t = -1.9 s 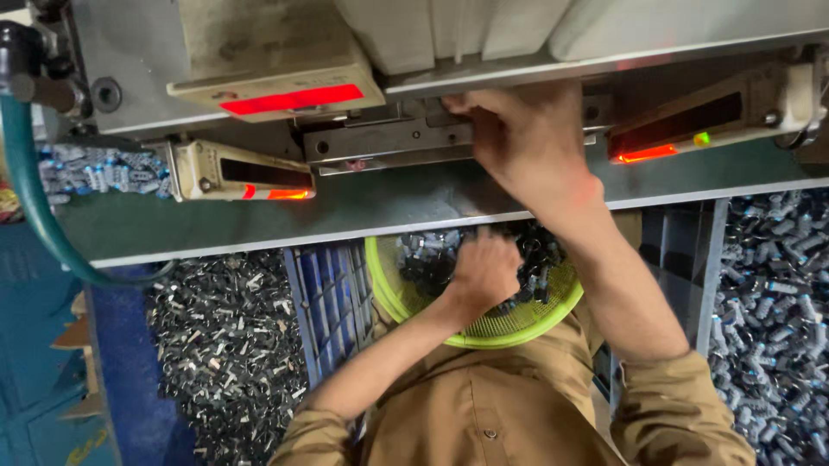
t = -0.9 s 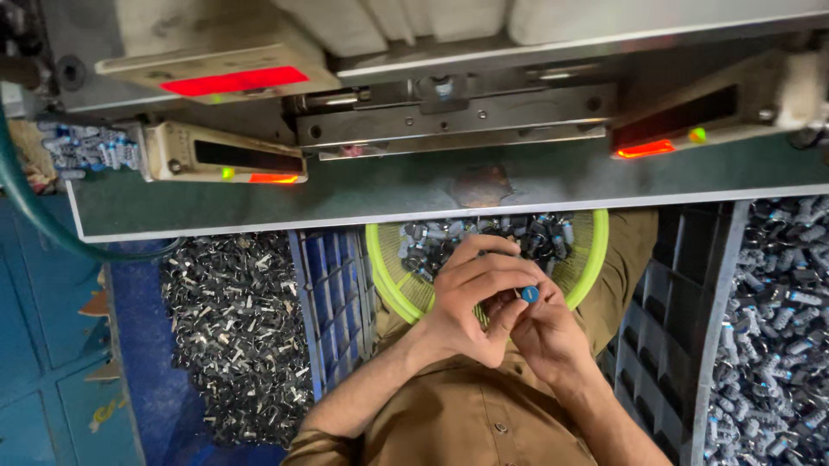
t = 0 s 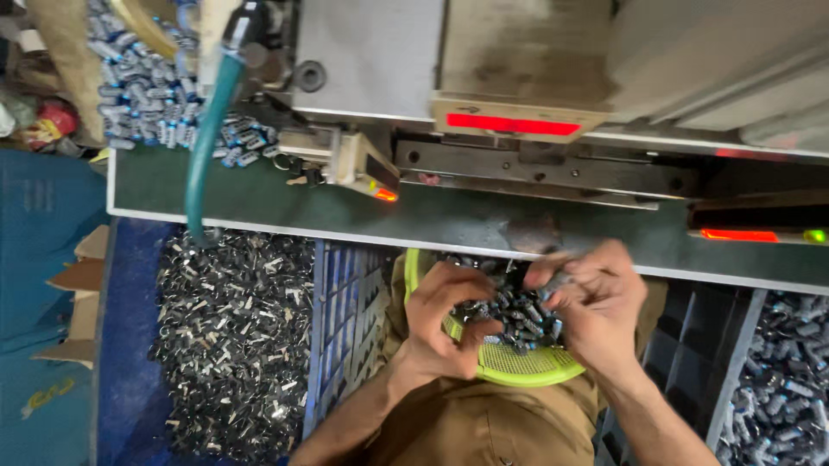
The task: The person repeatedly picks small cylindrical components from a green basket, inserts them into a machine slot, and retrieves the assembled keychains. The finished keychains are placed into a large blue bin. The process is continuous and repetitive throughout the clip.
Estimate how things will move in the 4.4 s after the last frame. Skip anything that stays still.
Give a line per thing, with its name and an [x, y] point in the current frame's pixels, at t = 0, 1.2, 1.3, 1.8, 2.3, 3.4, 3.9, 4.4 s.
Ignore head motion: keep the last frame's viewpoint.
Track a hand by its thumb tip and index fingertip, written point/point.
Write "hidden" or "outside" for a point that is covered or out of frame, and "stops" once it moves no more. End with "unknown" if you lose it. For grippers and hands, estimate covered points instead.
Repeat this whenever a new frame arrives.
grey lock cylinder with blue cap: hidden [502, 330] [509, 341] [511, 356] [524, 364] [590, 126] [536, 134] [493, 141]
left hand: [506, 317]/[490, 284] [514, 331]/[509, 309] [505, 335]/[517, 319] [528, 346]/[534, 326] [501, 345]/[539, 338] [492, 311]/[485, 289] [493, 334]/[509, 319] [558, 293]/[551, 278]
right hand: [543, 294]/[569, 271] [513, 326]/[513, 314] [513, 327]/[511, 320] [526, 341]/[519, 330] [525, 356]/[509, 352] [611, 141]/[606, 123] [579, 149]/[562, 143] [658, 327]/[662, 329]

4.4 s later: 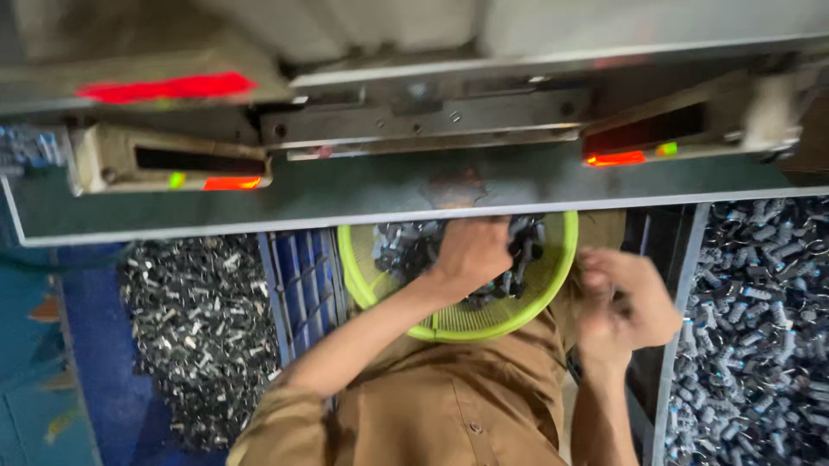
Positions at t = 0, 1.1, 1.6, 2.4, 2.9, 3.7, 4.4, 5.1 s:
bunch of black-headed keys: hidden [438, 278] [422, 284] hidden hidden hidden hidden hidden
bunch of black-headed keys: hidden hidden hidden hidden hidden hidden [424, 283] [452, 296]
left hand: [511, 239]/[503, 225] [434, 285]/[438, 269] [416, 286]/[416, 288] [297, 348]/[317, 331] [443, 262]/[448, 219] [448, 237]/[444, 241] [448, 281]/[431, 278] [471, 300]/[464, 279]
right hand: [592, 260]/[596, 261] [519, 223]/[536, 219] [475, 115]/[449, 111] [455, 237]/[468, 224] [483, 262]/[483, 249] [491, 249]/[490, 230] [460, 308]/[475, 267] [488, 284]/[502, 266]

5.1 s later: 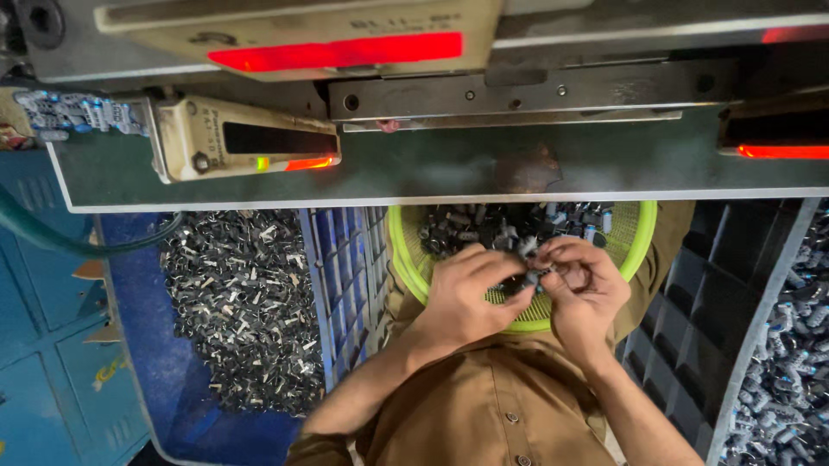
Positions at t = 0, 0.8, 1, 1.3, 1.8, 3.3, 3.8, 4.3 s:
grey lock cylinder with blue cap: [535, 276] [586, 239] [567, 186] outside [547, 13] hidden hidden hidden
grey lock cylinder with blue cap: hidden hidden hidden hidden hidden [642, 72] [611, 5] hidden
grey lock cylinder with blue cap: hidden hidden hidden hidden hidden hidden [489, 238] [517, 256]
bunch of black-headed keys: [510, 283] [477, 260] [489, 250] [476, 245] [446, 250] [468, 245] [444, 250] [479, 270]
left hand: [530, 288]/[525, 266] [476, 255]/[482, 251] [486, 251]/[476, 236] [487, 255]/[479, 236] [475, 247]/[462, 239] [493, 274]/[483, 236] [477, 254]/[465, 244] [498, 272]/[484, 262]
right hand: [542, 270]/[562, 252] [581, 253]/[593, 223] [565, 192]/[595, 178] outside [513, 268]/[520, 232] [616, 87]/[674, 44] [539, 257]/[517, 222] [542, 239]/[539, 233]

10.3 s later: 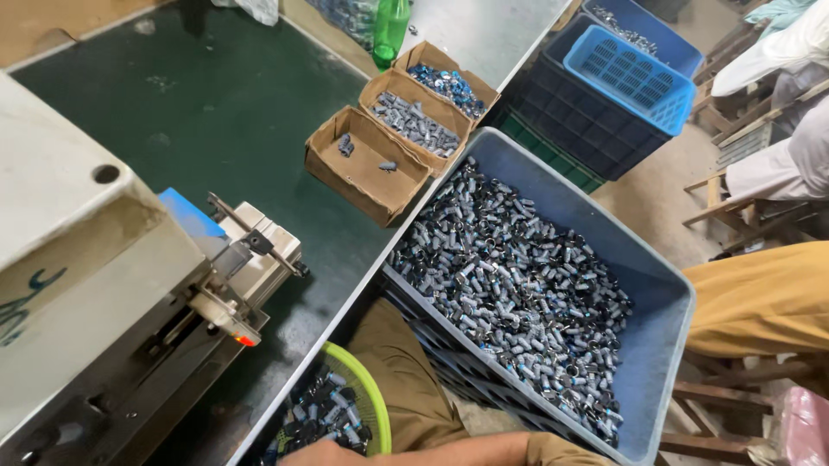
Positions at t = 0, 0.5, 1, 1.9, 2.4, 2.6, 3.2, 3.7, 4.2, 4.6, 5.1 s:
grey lock cylinder with blue cap: hidden hidden [238, 405] [74, 408] [73, 409] [73, 409] hidden hidden hidden hidden hidden
grey lock cylinder with blue cap: hidden hidden hidden hidden outside outside outside [226, 385] [96, 399] [95, 401] hidden
right hand: outside outside [237, 406]/[224, 359] [145, 394]/[90, 419] outside [301, 459]/[291, 461] outside/[303, 464] [190, 419]/[196, 418] [106, 395]/[45, 427] outside [309, 456]/[305, 417]

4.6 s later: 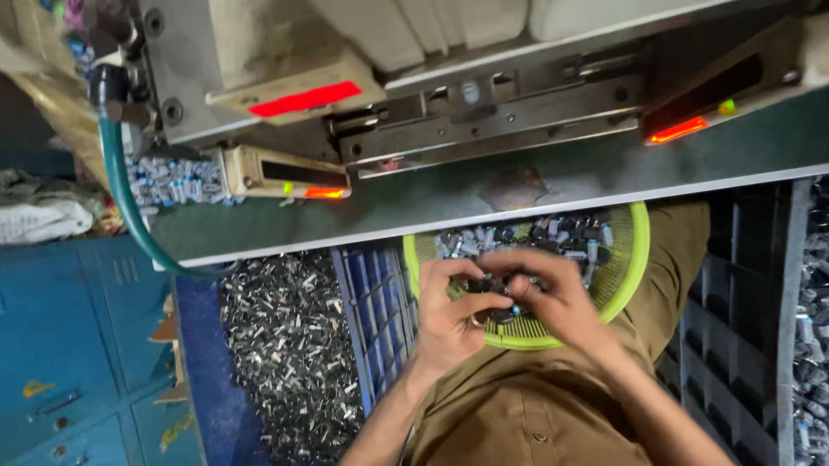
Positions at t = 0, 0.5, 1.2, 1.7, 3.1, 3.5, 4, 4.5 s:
grey lock cylinder with blue cap: [513, 309] [549, 274] [471, 83] [472, 90] hidden hidden hidden hidden
bunch of black-headed keys: [482, 286] [507, 286] [468, 292] [429, 298] hidden hidden hidden hidden
left hand: [487, 314]/[497, 300] [527, 288]/[515, 276] [475, 283]/[472, 275] [435, 287]/[445, 288] [360, 289]/[404, 287] [179, 99]/[181, 79] outside [202, 141]/[186, 124]
right hand: [503, 285]/[493, 266] [561, 276]/[585, 247] [525, 107]/[507, 91] [511, 273]/[473, 248] [495, 80]/[492, 78] [519, 195]/[482, 193] [527, 307]/[512, 303] [486, 311]/[463, 302]

